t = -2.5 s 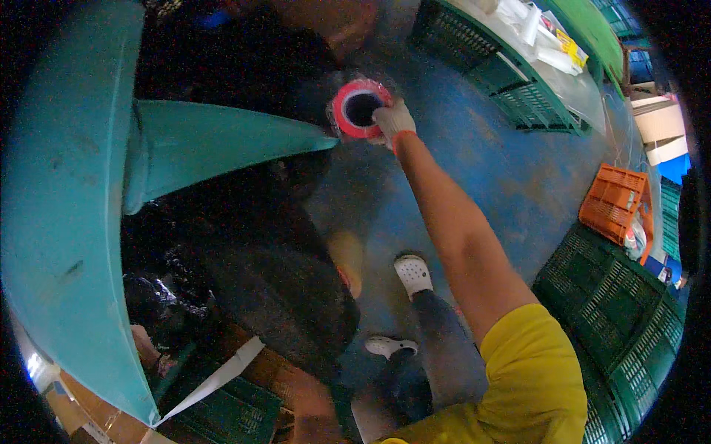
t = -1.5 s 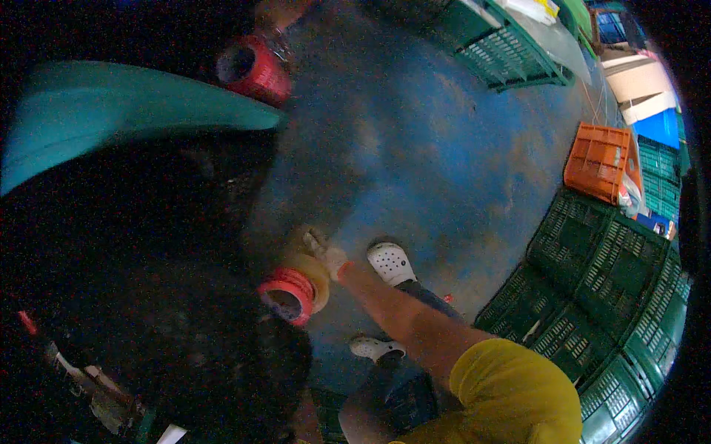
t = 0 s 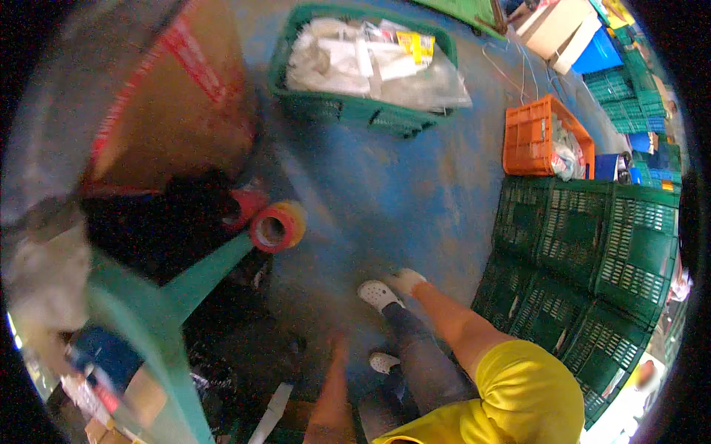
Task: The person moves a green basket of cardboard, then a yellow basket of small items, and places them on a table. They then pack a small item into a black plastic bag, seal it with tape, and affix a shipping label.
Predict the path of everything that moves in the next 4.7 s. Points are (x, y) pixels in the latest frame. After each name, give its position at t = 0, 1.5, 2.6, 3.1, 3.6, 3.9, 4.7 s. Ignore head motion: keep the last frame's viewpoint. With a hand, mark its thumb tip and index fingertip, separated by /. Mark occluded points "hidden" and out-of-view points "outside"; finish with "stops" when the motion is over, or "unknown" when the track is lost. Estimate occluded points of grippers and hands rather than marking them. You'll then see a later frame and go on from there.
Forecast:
green basket of plastic and paper scraps: (367, 72) (353, 93) (318, 244) stops
left hand: (350, 336)/(342, 328) (347, 415)/(347, 409) (356, 439)/(369, 437) outside outside outside unknown
right hand: (383, 281)/(388, 274) (346, 154)/(335, 145) outside (172, 429)/(151, 416) (195, 440)/(170, 426) outside/(156, 433) unknown

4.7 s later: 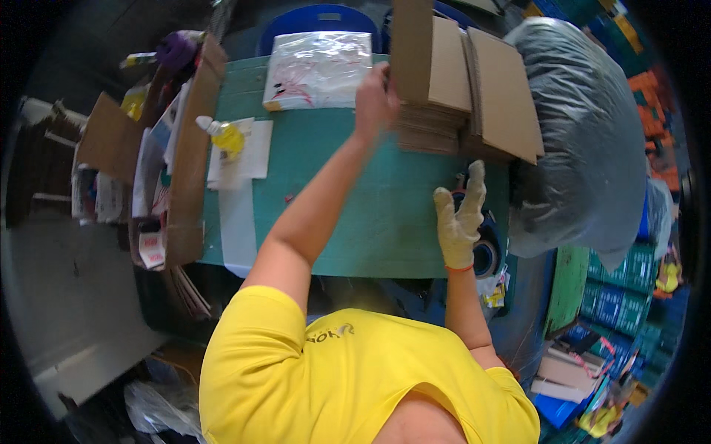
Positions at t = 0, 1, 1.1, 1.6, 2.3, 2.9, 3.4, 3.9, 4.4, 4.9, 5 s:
brown cardboard sheet: (411, 50) (323, 208) stops
light blue plastic pouch with red label: hidden hidden hidden hidden hidden (337, 217) (342, 339) (323, 202) (332, 197) (336, 211) (336, 208)
long white backing paper strip: (237, 222) (237, 222) (237, 222) (237, 222) (289, 208) (291, 207) (236, 215) stops
left hand: (391, 83)/(387, 71) (319, 319)/(319, 304) (301, 325)/(298, 311) (299, 291)/(302, 281) (302, 262)/(300, 255) (306, 272)/(304, 268) (276, 305)/(272, 294) (324, 274)/(322, 243) (348, 209)/(325, 191) (308, 200)/(300, 203) (304, 184)/(301, 191)
right hand: (436, 194)/(475, 164) (328, 330)/(334, 319) (318, 333)/(324, 325) (309, 243)/(313, 230) (303, 199)/(304, 189) (341, 217)/(345, 209) (348, 303)/(362, 311) (335, 254)/(342, 246) (335, 203)/(338, 183) (366, 188)/(371, 190) (379, 172)/(375, 173)

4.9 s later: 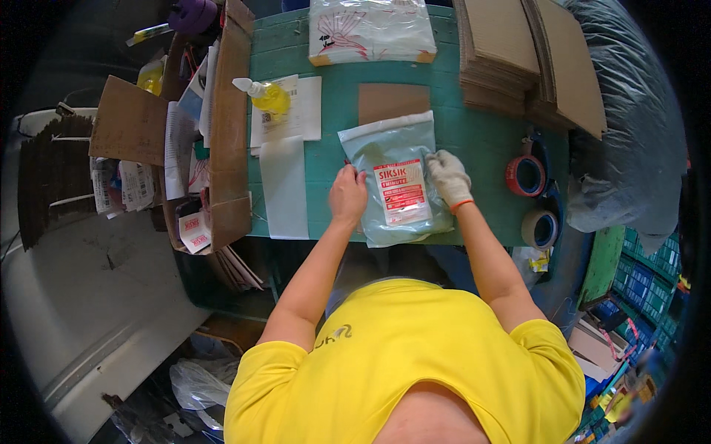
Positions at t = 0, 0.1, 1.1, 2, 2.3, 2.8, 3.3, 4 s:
brown cardboard sheet: (394, 105) (394, 105) (394, 105) (394, 178) (385, 174) (389, 173) (397, 174) (382, 126)
light blue plastic pouch with red label: (397, 180) (399, 179) (392, 153) (432, 157) (421, 160) (429, 163) (432, 164) hidden
blue dispenser with clear tape: (541, 223) (541, 223) (541, 223) (541, 223) (541, 223) (541, 257) (427, 123) (388, 145)
left hand: (366, 169)/(356, 172) (364, 155)/(360, 161) (356, 123)/(346, 113) (385, 187)/(393, 152) (372, 204)/(390, 168) (372, 201)/(391, 175) (385, 198)/(401, 184) (375, 124)/(366, 90)
right hand: (427, 156)/(431, 157) (444, 141)/(438, 142) (429, 148)/(444, 144) (425, 170)/(418, 163) (451, 174)/(452, 166) (545, 260)/(558, 249) (417, 108)/(454, 94) (380, 161)/(407, 135)

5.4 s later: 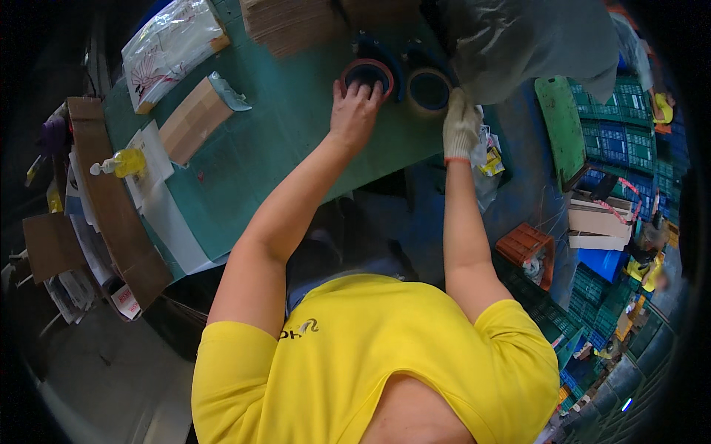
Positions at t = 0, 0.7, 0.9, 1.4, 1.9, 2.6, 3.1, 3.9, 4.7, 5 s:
brown cardboard sheet: (197, 120) (197, 120) (197, 120) (197, 120) (197, 120) (197, 120) (197, 120) (234, 117) (225, 121) hidden
light blue plastic pouch with red label: (228, 93) (228, 93) (228, 93) (228, 93) (228, 93) (228, 93) (228, 93) hidden (265, 103) hidden
black bubble wrap sheet: hidden (404, 176) (411, 185) (400, 192) (470, 222) (387, 296) (283, 208) (237, 180) (258, 160) (254, 148)
left hand: (370, 106)/(380, 82) (346, 204)/(343, 192) (357, 158)/(351, 143) (346, 116)/(353, 109) (338, 120)/(336, 106) (320, 272)/(331, 259) (288, 191)/(266, 169) (199, 132)/(194, 123) (214, 116)/(213, 98) (226, 140)/(232, 125)
right hand: (461, 96)/(471, 93) (461, 190)/(466, 191) (463, 205)/(465, 214) (433, 223)/(439, 231) (504, 250)/(510, 255) (417, 295)/(425, 283) (285, 101)/(301, 80) (214, 75)/(216, 70) (294, 205)/(273, 190) (258, 170)/(265, 168)

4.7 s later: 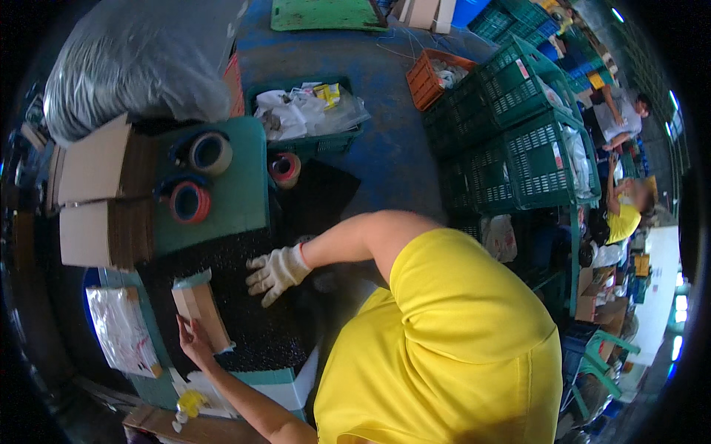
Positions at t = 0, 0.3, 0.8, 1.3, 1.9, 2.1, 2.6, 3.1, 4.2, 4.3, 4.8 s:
blue dispenser with red tape: (188, 200) (188, 200) (188, 200) (188, 200) (188, 200) (208, 195) (176, 236) (224, 319) (240, 240) (211, 208) (198, 215)
black bubble wrap sheet: (233, 305) (223, 303) (243, 316) (239, 300) (270, 296) (268, 295) (263, 294) (259, 321) (199, 309) (206, 311) (221, 310)
left hand: (192, 322)/(179, 316) (215, 322)/(206, 312) (274, 315)/(239, 325) (226, 316)/(213, 323) (304, 313)/(279, 319) (302, 311)/(277, 316) (296, 300)/(272, 302) (265, 301)/(244, 304) (208, 327)/(188, 329) (201, 332)/(197, 335) (206, 310)/(215, 319)
right hand: (285, 293)/(263, 304) (238, 308)/(238, 302) (226, 301)/(211, 292) (272, 303)/(239, 307) (232, 236)/(230, 223) (203, 186)/(192, 166) (161, 249)/(155, 228) (211, 341)/(189, 306) (218, 239)/(210, 219) (194, 193)/(197, 183) (205, 309)/(199, 284)

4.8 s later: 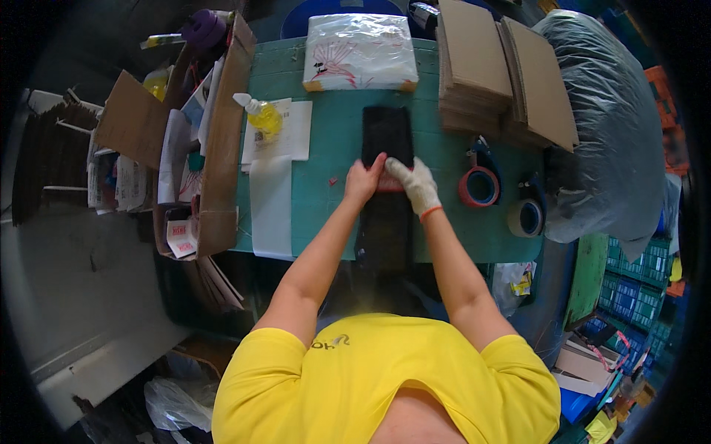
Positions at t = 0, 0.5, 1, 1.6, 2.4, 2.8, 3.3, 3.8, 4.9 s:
blue dispenser with clear tape: (527, 213) (527, 213) (527, 213) (527, 213) (450, 145) (459, 197) (525, 226) stops
black bubble wrap sheet: (387, 183) (396, 153) (400, 194) (400, 191) (415, 220) (403, 188) (382, 173) (392, 191) (409, 161)
left hand: (386, 163)/(365, 163) (398, 156)/(383, 137) (406, 197)/(405, 172) (398, 192)/(393, 170) (419, 252)/(436, 243) (410, 187)/(402, 161) (340, 166)/(328, 158) (427, 159)/(424, 141) (400, 198)/(404, 171)
right hand: (391, 166)/(407, 157) (410, 164)/(421, 139) (413, 165)/(399, 146) (466, 200)/(457, 191) (449, 149)/(453, 110) (443, 180)/(464, 152) (557, 207)/(545, 204) (437, 222)/(435, 212) (416, 152)/(405, 132)

